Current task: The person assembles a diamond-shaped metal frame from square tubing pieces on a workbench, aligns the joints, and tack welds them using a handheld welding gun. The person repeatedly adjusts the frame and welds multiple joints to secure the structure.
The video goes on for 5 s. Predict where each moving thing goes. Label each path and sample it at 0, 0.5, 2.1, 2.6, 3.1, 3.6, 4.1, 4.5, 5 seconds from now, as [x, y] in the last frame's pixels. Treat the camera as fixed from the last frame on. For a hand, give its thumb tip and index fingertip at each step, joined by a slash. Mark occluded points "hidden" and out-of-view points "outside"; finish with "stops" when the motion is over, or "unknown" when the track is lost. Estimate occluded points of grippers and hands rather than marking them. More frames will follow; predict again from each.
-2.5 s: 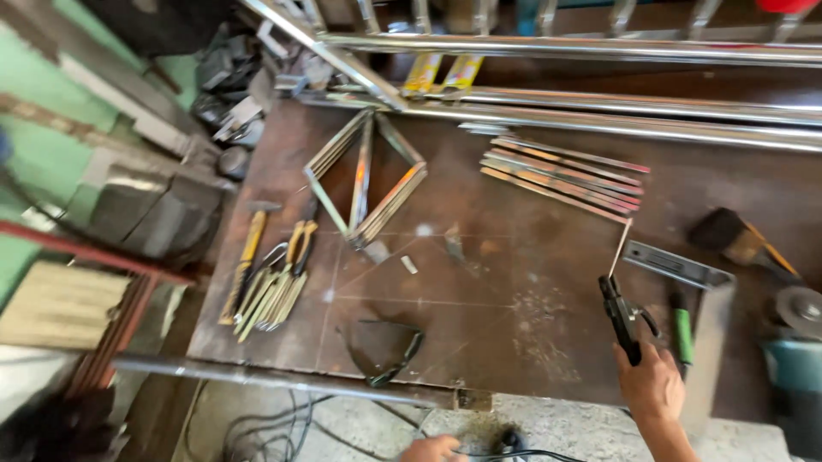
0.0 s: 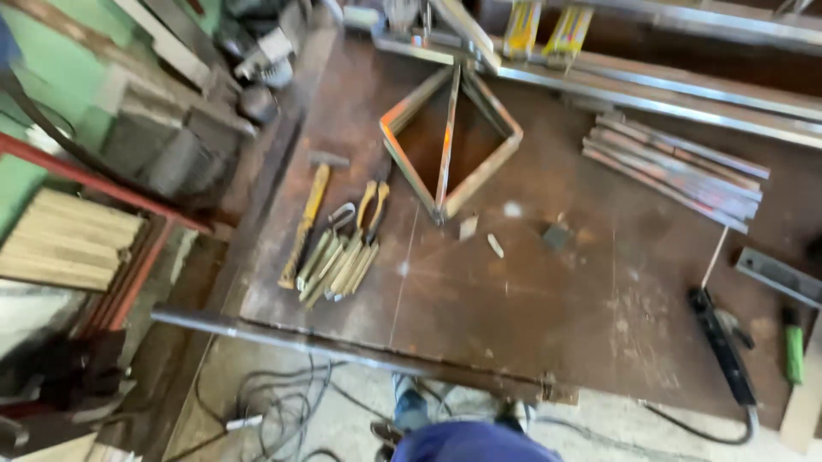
diamond-shaped metal frame: [450, 139] [450, 139] [450, 139] [458, 133] [507, 110] [581, 300] [597, 290] [687, 274] [588, 310]

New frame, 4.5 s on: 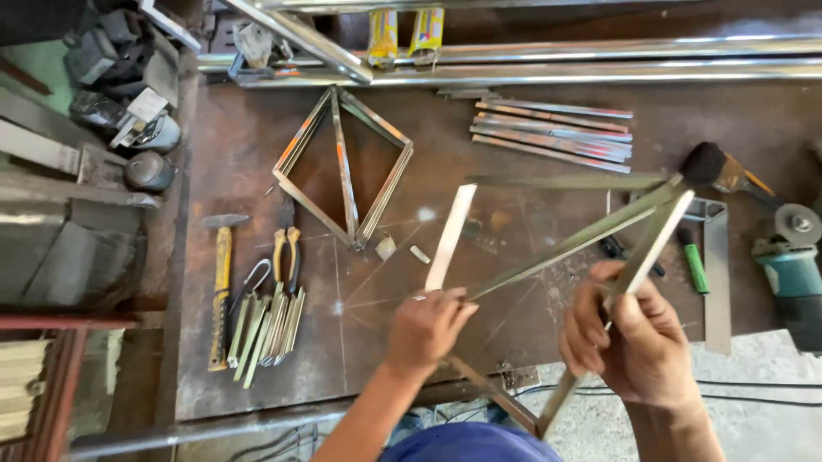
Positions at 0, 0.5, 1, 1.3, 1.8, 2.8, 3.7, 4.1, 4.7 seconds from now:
diamond-shaped metal frame: [559, 254] [490, 308] [476, 336] [469, 313] [452, 292] [468, 320] [471, 311] [464, 311] [471, 312]
white chalk piece: [420, 254] [420, 254] [431, 248] [453, 247] [506, 262] [626, 298] stops
left hand: [470, 302]/[460, 293] [423, 326]/[423, 308] [387, 372]/[408, 379] [382, 346]/[395, 350] [364, 310]/[369, 322] [376, 342]/[380, 363] [352, 344]/[367, 358] [362, 341]/[354, 340] [363, 343]/[361, 342]
right hand: [619, 297]/[591, 269] [446, 374]/[438, 355] [433, 258]/[442, 245] [461, 250]/[459, 236] [609, 286]/[627, 292] [560, 321]/[573, 327] [586, 307]/[600, 315] [586, 314]/[591, 303] [575, 310]/[578, 298]

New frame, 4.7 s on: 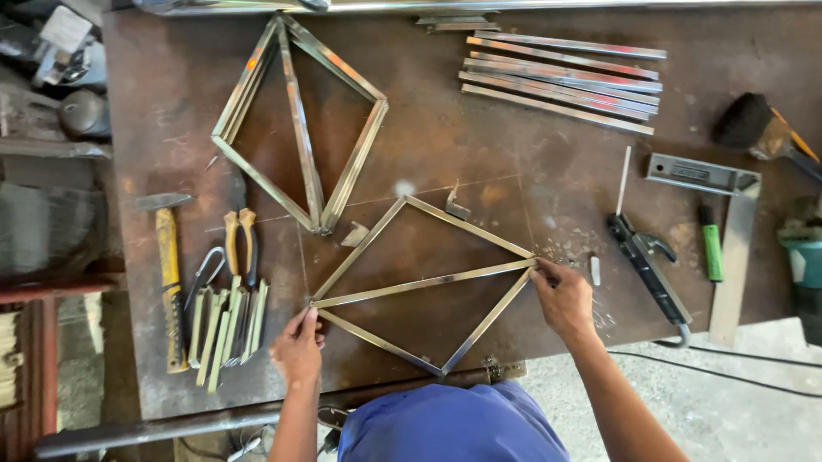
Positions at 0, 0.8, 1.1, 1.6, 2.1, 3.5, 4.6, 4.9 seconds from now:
stack of diamond-shaped metal frames: [299, 123] [299, 123] [302, 142] [291, 153] [239, 132] [266, 98] stops
short square tubing piece: hidden hidden hidden hidden hidden [282, 315] [416, 242] [416, 245]
left hand: [311, 312]/[310, 310] [325, 218]/[290, 212] [343, 204]/[340, 206] [329, 213]/[327, 221] [304, 173]/[293, 178] [306, 315]/[283, 299] [422, 240]/[417, 235] [416, 246]/[416, 244]
right hand: [535, 277]/[539, 263] [537, 252]/[549, 234] [525, 261]/[535, 244] [554, 261]/[562, 250] [558, 262]/[562, 250] [403, 318]/[402, 285] [461, 245]/[462, 231] [460, 243]/[460, 231]

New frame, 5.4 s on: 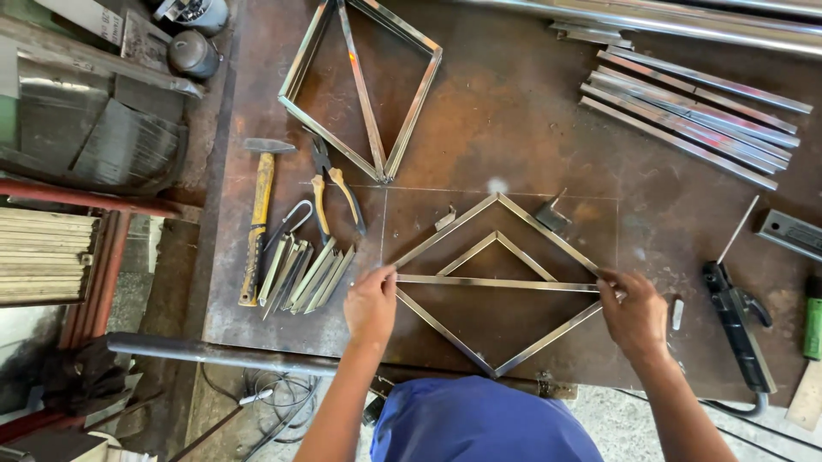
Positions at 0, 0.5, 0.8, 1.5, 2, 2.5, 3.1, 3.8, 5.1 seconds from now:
left hand: [397, 276]/[396, 268] [443, 291]/[432, 269] [441, 287]/[434, 270] [451, 271]/[447, 261] [450, 273]/[448, 264] [414, 304]/[367, 270] [416, 296]/[377, 265] [448, 299]/[434, 280] [468, 301]/[427, 257]
right hand: [594, 283]/[598, 275] [553, 299]/[561, 267] [552, 295]/[557, 271] [539, 277]/[542, 271] [540, 279]/[542, 273] [576, 300]/[592, 274] [566, 300]/[578, 278] [547, 302]/[555, 288] [524, 315]/[569, 265]

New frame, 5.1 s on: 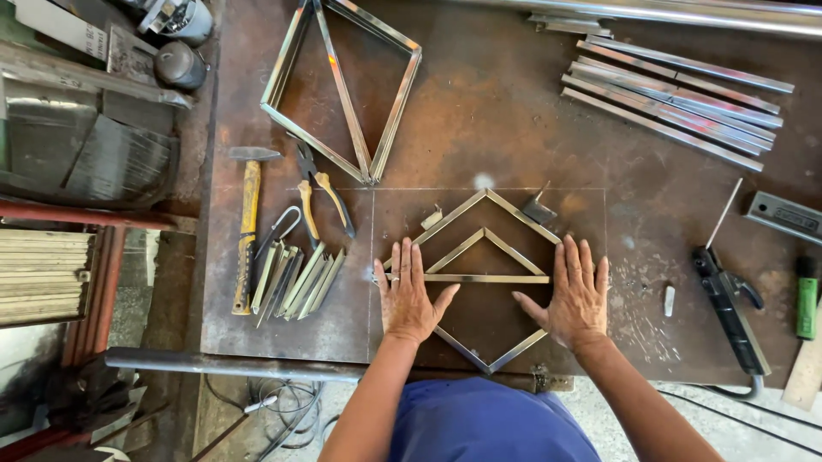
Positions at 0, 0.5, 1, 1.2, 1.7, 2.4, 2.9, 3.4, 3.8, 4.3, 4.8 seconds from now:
left hand: [458, 287]/[415, 245] [487, 288]/[462, 244] [520, 271]/[478, 219] [522, 268]/[476, 208] [523, 266]/[473, 204] [517, 261]/[467, 210] [522, 263]/[468, 210] [440, 293]/[421, 273] [420, 278]/[414, 263] stops
right hand: [517, 298]/[559, 244] [522, 298]/[571, 248] [523, 302]/[572, 255] [519, 303]/[571, 256] [511, 304]/[570, 259] [503, 341]/[568, 289] [505, 308]/[549, 265] [584, 310]/[612, 282] [554, 283]/[561, 262] [543, 276]/[541, 263] [545, 275]/[543, 262]

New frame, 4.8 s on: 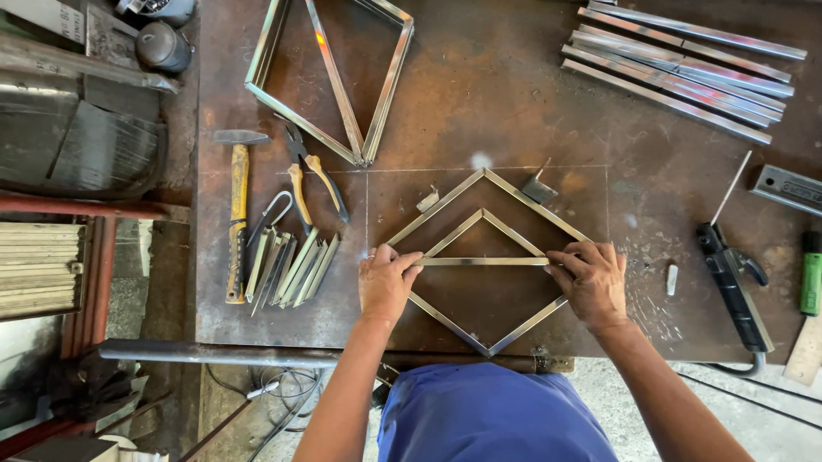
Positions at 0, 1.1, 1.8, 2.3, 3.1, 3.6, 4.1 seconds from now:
steel try square: [794, 193] [794, 193] outside [764, 305] [569, 415] [779, 317] outside
left hand: [420, 270]/[420, 258] [276, 190]/[267, 197] [354, 306]/[344, 314] [416, 288]/[408, 292] [542, 404]/[558, 387] [778, 379]/[745, 388] [734, 359]/[737, 349]
right hand: [551, 269]/[550, 256] [583, 301]/[592, 306] [760, 348]/[792, 360] unknown

